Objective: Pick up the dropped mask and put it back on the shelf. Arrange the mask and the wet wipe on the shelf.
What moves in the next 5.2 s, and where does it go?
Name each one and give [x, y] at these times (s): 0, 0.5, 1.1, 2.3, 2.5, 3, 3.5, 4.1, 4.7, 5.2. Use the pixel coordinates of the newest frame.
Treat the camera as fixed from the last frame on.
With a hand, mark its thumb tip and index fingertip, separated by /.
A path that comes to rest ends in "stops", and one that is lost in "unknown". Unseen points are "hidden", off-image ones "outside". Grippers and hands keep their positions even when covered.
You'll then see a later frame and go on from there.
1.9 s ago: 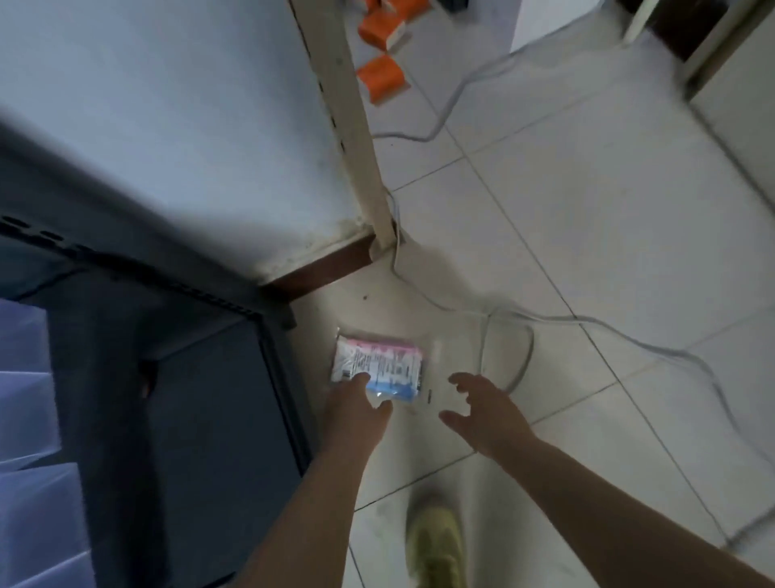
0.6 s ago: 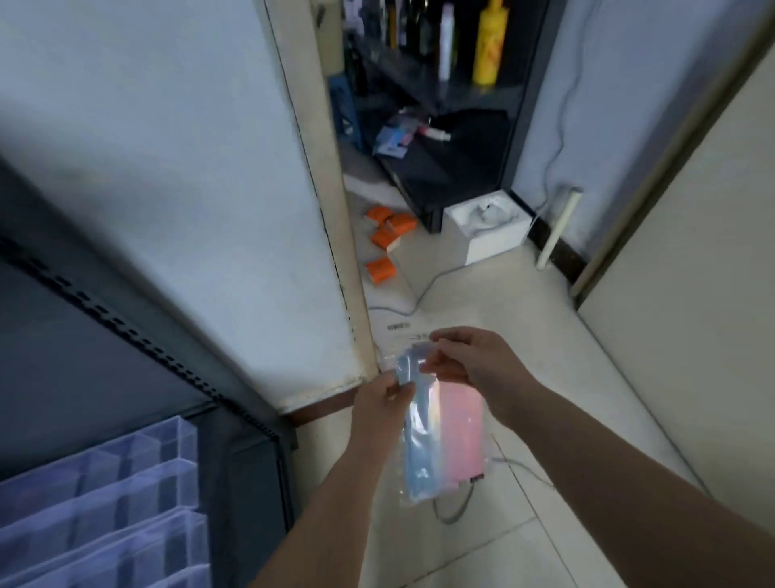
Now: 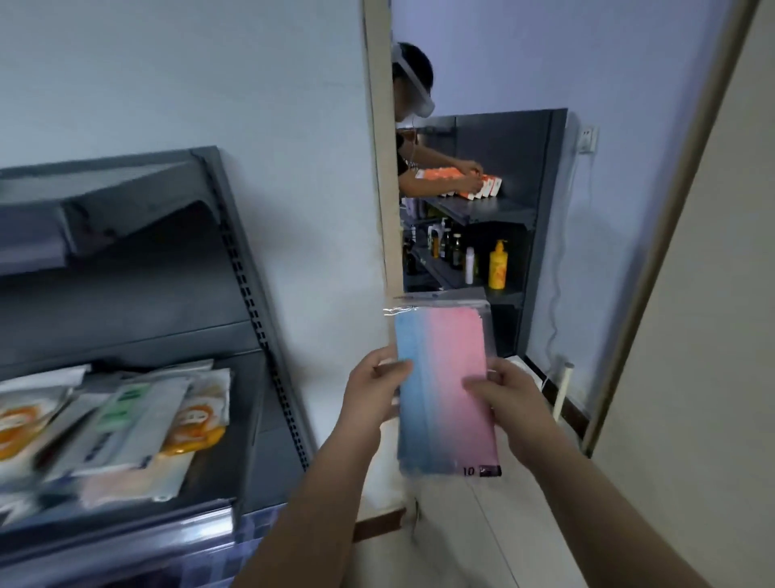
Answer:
blue-pink gradient mask pack: [444, 388] [148, 462] outside outside outside outside outside outside stops
white face mask pack with green label and blue print: [127, 424] [127, 424] [127, 424] [65, 372] outside outside outside outside outside outside
left hand: [409, 365]/[412, 352] [107, 491]/[99, 467] outside outside outside outside outside outside outside outside
right hand: [467, 386]/[465, 375] [187, 459]/[176, 430] [32, 443]/[40, 414] [68, 378]/[111, 337] outside/[25, 353] outside outside outside outside outside

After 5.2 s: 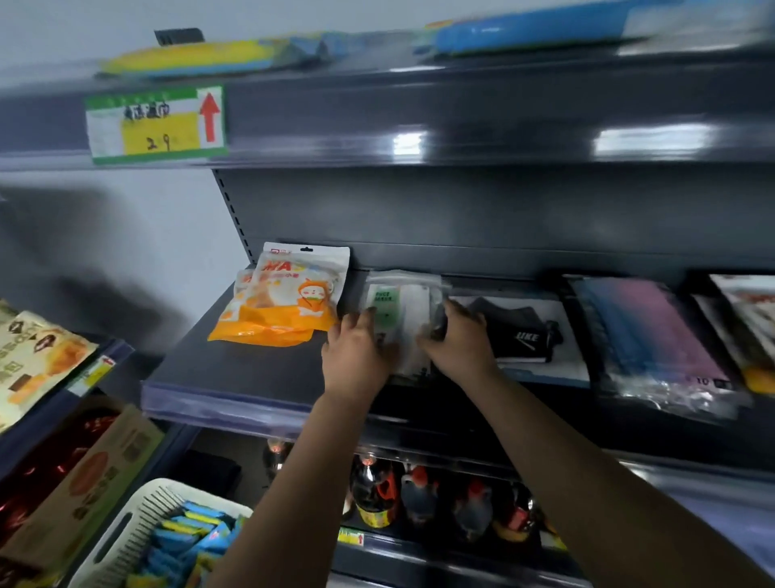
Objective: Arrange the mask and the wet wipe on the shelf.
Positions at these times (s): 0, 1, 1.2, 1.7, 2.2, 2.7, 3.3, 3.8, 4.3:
orange-white cartoon mask pack: [751, 321] [751, 321] [751, 321] outside outside outside outside outside [549, 562]
orange-white cartoon mask pack: outside outside outside outside outside outside outside outside [619, 402]
left hand: [394, 340]/[368, 305] outside outside outside/[771, 304] outside outside outside outside outside
right hand: [418, 334]/[436, 314] outside outside outside outside outside outside outside outside/[723, 379]

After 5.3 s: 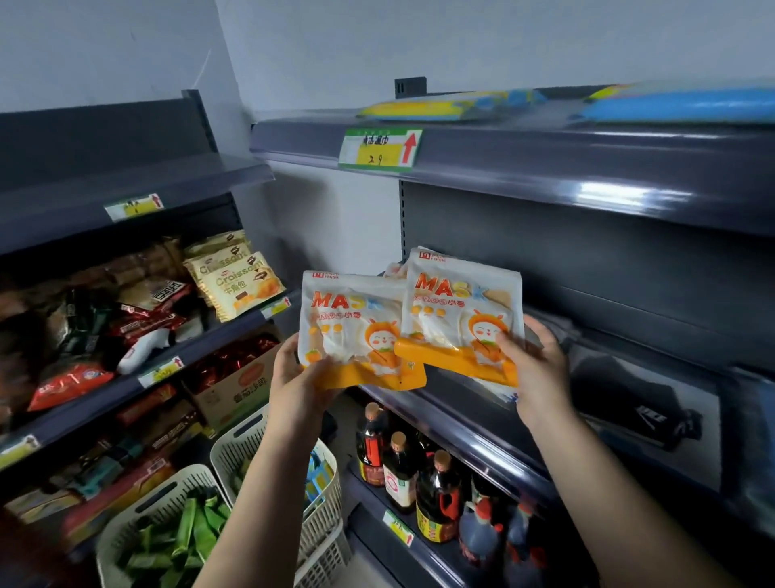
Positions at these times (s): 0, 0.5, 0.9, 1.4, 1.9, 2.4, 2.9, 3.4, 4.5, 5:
orange-white cartoon mask pack: [358, 331] [393, 286] [420, 293] [426, 289] [412, 280] [403, 275] stops
orange-white cartoon mask pack: [463, 315] [464, 286] [470, 282] [456, 287] [469, 299] stops
left hand: [331, 355]/[316, 330] [355, 284]/[347, 270] [380, 266]/[381, 264] [373, 266]/[371, 263] [416, 271]/[419, 245] [586, 390]/[608, 343] outside outside outside outside
right hand: [492, 336]/[512, 316] [464, 288]/[495, 282] [465, 285]/[486, 279] [450, 280]/[475, 280] [464, 301]/[490, 289] [636, 423]/[672, 384] outside outside unknown

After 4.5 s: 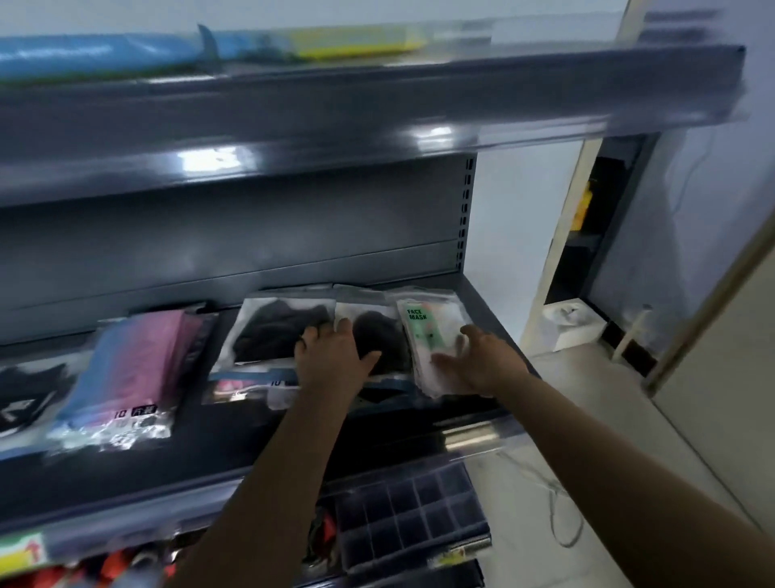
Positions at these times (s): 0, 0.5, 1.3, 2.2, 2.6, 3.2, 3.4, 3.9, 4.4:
black UKE mask pack: [378, 339] [367, 347] [40, 445] outside outside outside outside outside outside
pastel pink face mask pack with green label: [436, 343] [423, 341] [205, 379] [26, 366] [42, 321] outside outside outside outside
left hand: [377, 349]/[344, 320] [350, 360]/[331, 347] outside outside outside outside outside outside outside
right hand: [430, 357]/[460, 340] [434, 345]/[452, 309] [224, 375]/[258, 316] [27, 364]/[87, 319] [40, 316]/[90, 282] outside outside outside outside

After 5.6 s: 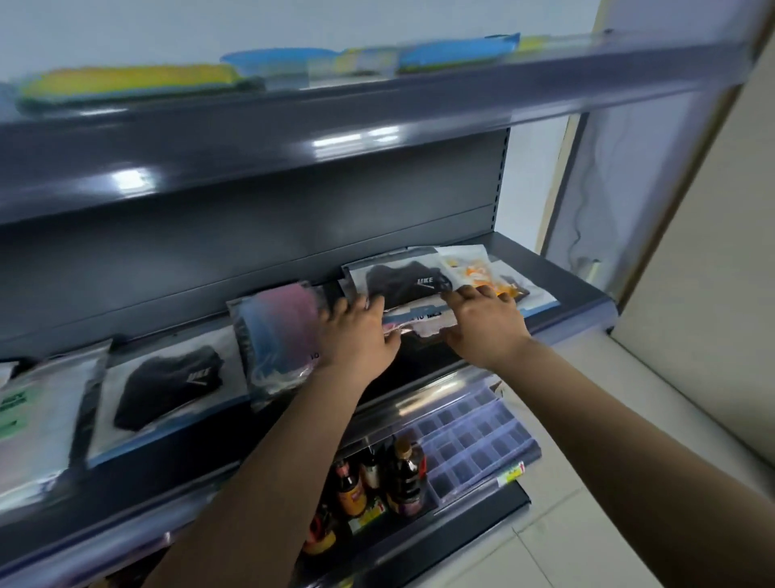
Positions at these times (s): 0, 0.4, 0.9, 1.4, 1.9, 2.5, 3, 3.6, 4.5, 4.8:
black UKE mask pack: [403, 285] [403, 285] [403, 292] [406, 293] [402, 284] [252, 399] outside outside outside outside
orange-white cartoon mask pack: [478, 274] [478, 274] [475, 271] [480, 266] [501, 219] [390, 270] [177, 393] outside outside outside
left hand: [399, 324]/[381, 293] [419, 293]/[395, 268] [412, 296]/[369, 288] [412, 305]/[370, 293] [409, 308]/[379, 291] [254, 465]/[188, 469] outside unknown
right hand: [441, 326]/[443, 288] [467, 295]/[470, 268] [479, 285]/[485, 266] [485, 273]/[485, 266] [522, 232]/[521, 213] [423, 276]/[415, 249] [242, 389]/[232, 349] outside outside outside

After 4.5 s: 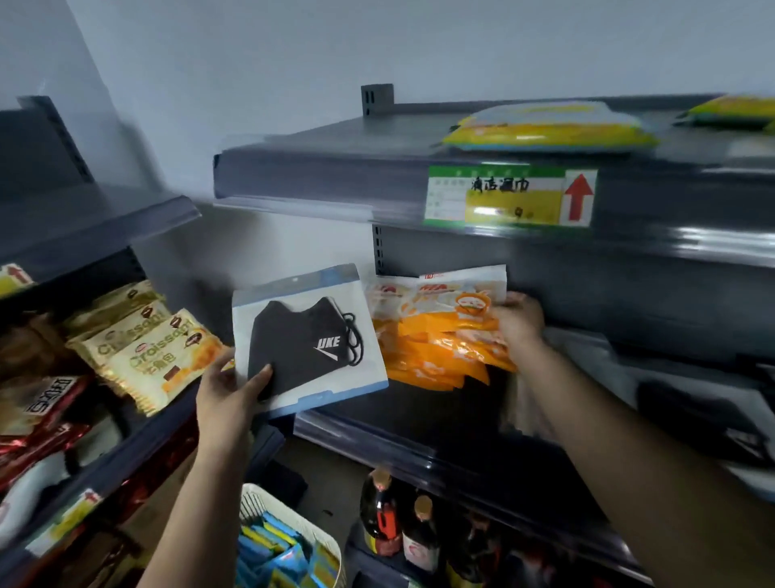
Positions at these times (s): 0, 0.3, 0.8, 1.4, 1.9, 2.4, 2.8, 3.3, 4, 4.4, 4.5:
black UKE mask pack: [308, 342] [315, 321] [436, 317] [697, 397] [724, 418] [718, 435] [677, 431] stops
orange-white cartoon mask pack: [455, 313] [445, 315] [437, 310] [428, 305] stops
left hand: [270, 365]/[247, 347] [274, 338]/[262, 320] [390, 327]/[376, 300] [649, 426]/[624, 371] [691, 444]/[655, 410] [708, 417]/[690, 386] outside outside outside outside outside
right hand: [482, 306]/[489, 296] [465, 308]/[471, 306] [482, 331]/[493, 312] [768, 447]/outside outside outside outside outside outside outside outside

